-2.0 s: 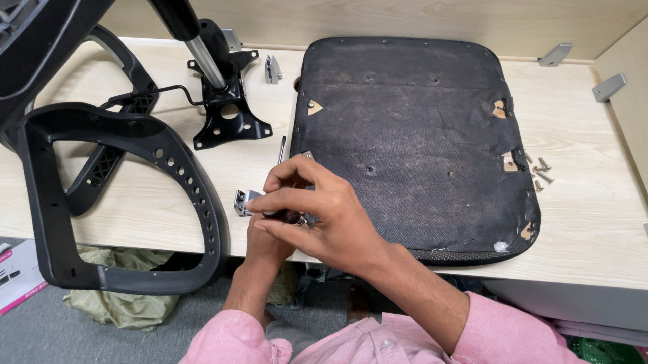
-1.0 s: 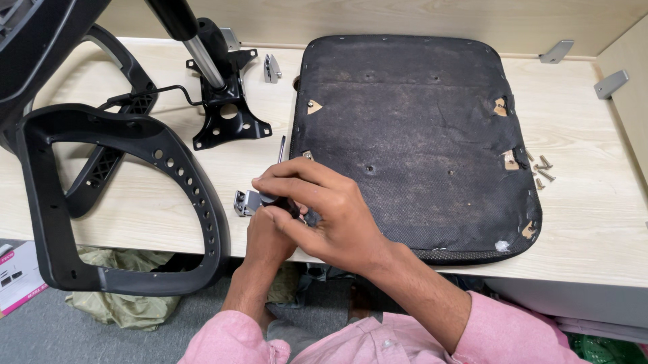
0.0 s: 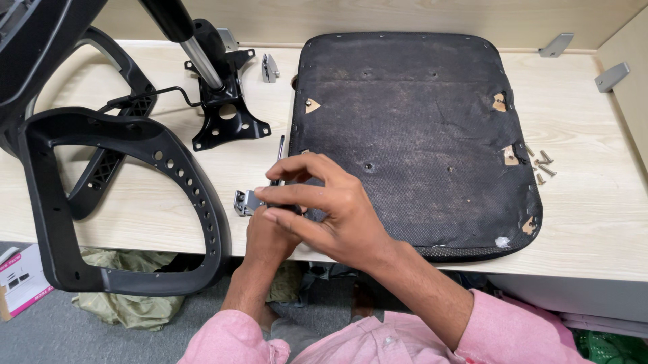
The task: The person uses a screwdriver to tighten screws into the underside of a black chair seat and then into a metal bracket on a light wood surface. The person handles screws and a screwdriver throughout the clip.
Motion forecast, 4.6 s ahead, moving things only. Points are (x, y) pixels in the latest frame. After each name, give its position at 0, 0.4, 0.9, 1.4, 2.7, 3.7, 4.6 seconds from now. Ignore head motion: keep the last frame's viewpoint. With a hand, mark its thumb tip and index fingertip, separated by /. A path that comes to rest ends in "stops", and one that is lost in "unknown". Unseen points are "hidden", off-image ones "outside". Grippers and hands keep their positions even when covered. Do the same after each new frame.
red and black screwdriver: (287, 209) (286, 217) (285, 210) (286, 209) (288, 204) (272, 225) (273, 220)
left hand: (309, 213)/(302, 199) (303, 212)/(300, 192) (303, 217)/(299, 201) (303, 212)/(301, 209) (306, 210)/(301, 195) (313, 206)/(295, 176) (306, 214)/(297, 192)
right hand: (273, 215)/(260, 194) (268, 230)/(258, 208) (274, 217)/(254, 191) (274, 211)/(249, 186) (276, 215)/(246, 200) (251, 241)/(240, 211) (264, 231)/(244, 203)

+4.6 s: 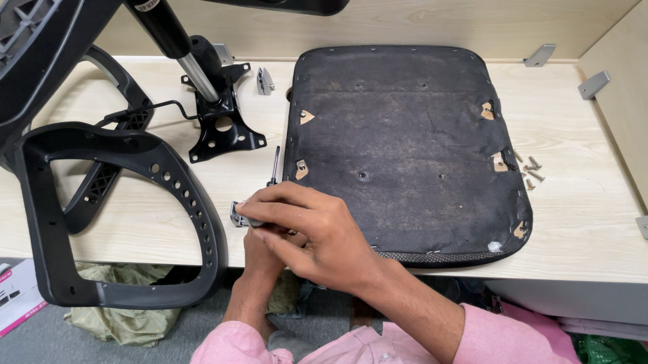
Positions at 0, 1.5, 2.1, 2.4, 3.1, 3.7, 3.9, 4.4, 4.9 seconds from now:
red and black screwdriver: (271, 227) (282, 210) (279, 215) (275, 214) (278, 216) (280, 210) (277, 219) stops
left hand: (303, 222)/(294, 200) (298, 227)/(293, 225) (295, 231)/(296, 222) (296, 230)/(295, 220) (301, 228)/(295, 214) (301, 232)/(297, 224) (303, 231)/(297, 219) (308, 227)/(295, 198) (306, 227)/(292, 205)
right hand: (263, 238)/(243, 211) (277, 214)/(255, 189) (274, 223)/(252, 198) (269, 221)/(245, 195) (270, 223)/(250, 200) (270, 220)/(250, 188) (261, 229)/(244, 198) (257, 232)/(245, 208) (260, 230)/(246, 203)

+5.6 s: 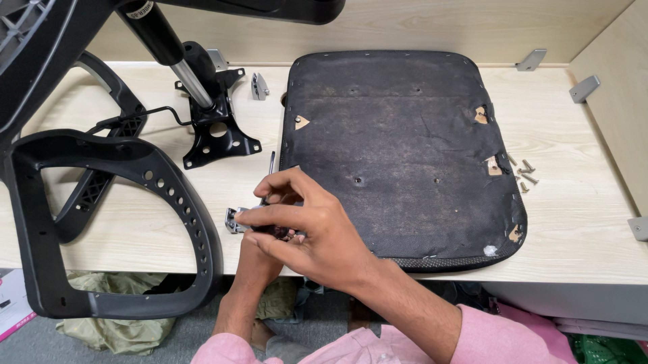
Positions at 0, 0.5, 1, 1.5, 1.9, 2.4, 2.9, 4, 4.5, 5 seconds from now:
red and black screwdriver: (275, 232) (273, 232) (275, 222) (273, 224) (273, 227) (278, 212) stops
left hand: (300, 230)/(293, 213) (303, 232)/(286, 204) (297, 232)/(293, 224) (296, 239)/(298, 226) (299, 235)/(288, 210) (294, 225)/(283, 220) (291, 238)/(292, 224) (293, 237)/(292, 226) (297, 232)/(291, 217) (287, 235)/(288, 224)
right hand: (259, 239)/(245, 219) (251, 241)/(238, 218) (266, 229)/(244, 202) (263, 231)/(240, 203) (262, 232)/(236, 210) (269, 216)/(247, 188) (265, 216)/(247, 185) (269, 212)/(252, 178) (272, 213)/(248, 183) (273, 219)/(241, 189)

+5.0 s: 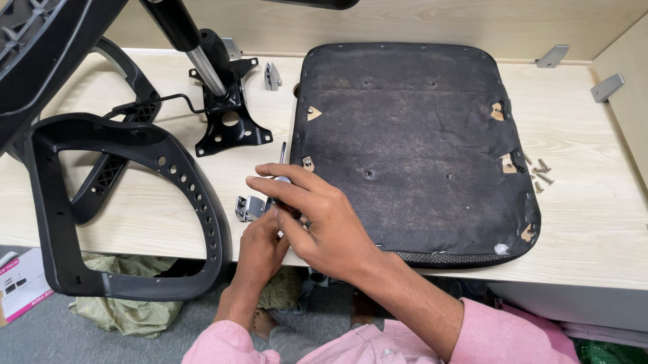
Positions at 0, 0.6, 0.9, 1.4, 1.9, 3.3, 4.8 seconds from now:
left hand: (295, 229)/(296, 218) (307, 222)/(293, 217) (302, 227)/(300, 219) (301, 225)/(293, 226) (302, 224)/(289, 223) (301, 226)/(289, 220) (302, 220)/(298, 213)
right hand: (282, 212)/(251, 181) (284, 213)/(255, 180) (284, 214)/(256, 182) (279, 214)/(252, 182) (279, 209)/(253, 174) (269, 221)/(247, 183) (270, 214)/(253, 183)

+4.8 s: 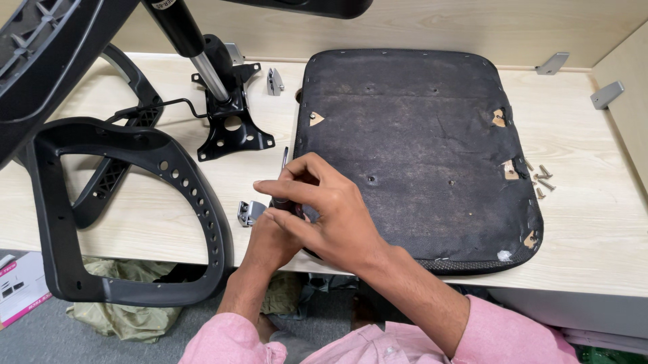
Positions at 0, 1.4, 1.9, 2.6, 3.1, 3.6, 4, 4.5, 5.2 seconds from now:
red and black screwdriver: (286, 206) (285, 200) (291, 195) (294, 193) (298, 193) (291, 189) (295, 196) (296, 205) (291, 207)
left hand: (304, 222)/(301, 215) (303, 228)/(287, 228) (309, 236)/(300, 228) (308, 235)/(303, 226) (311, 233)/(305, 228) (310, 230)/(299, 230) (307, 236)/(304, 226) (311, 231)/(300, 235) (305, 230)/(299, 224)
right hand: (275, 216)/(258, 185) (283, 207)/(265, 171) (287, 195)/(273, 162) (292, 195)/(271, 153) (285, 188)/(269, 151) (278, 194)/(266, 146) (287, 198)/(273, 147) (270, 204)/(268, 163) (265, 202)/(260, 154)

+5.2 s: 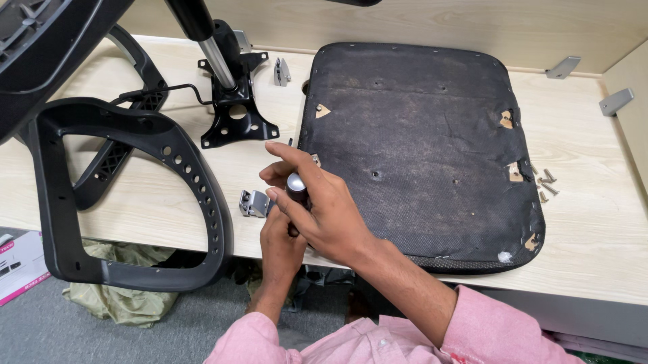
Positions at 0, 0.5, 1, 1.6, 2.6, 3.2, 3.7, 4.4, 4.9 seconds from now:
red and black screwdriver: (297, 199) (296, 197) (301, 192) (341, 186) (386, 182) (414, 169) (445, 166) (524, 151) (576, 152)
small metal screw: hidden hidden hidden hidden (307, 220) (344, 198) (408, 186) (473, 160) (532, 163)
left hand: (307, 224)/(301, 217) (309, 227)/(306, 213) (311, 228)/(307, 216) (313, 226)/(301, 225) (308, 219)/(301, 231) (346, 205)/(340, 196) (414, 190)/(410, 190) (414, 182)/(393, 165) (363, 173)/(349, 163)
right hand: (271, 193)/(268, 144) (270, 193)/(266, 144) (280, 189)/(275, 142) (332, 151)/(339, 112) (409, 148)/(410, 146) (404, 191)/(416, 174) (419, 187)/(416, 182) (483, 165)/(484, 165) (535, 167)/(539, 169)

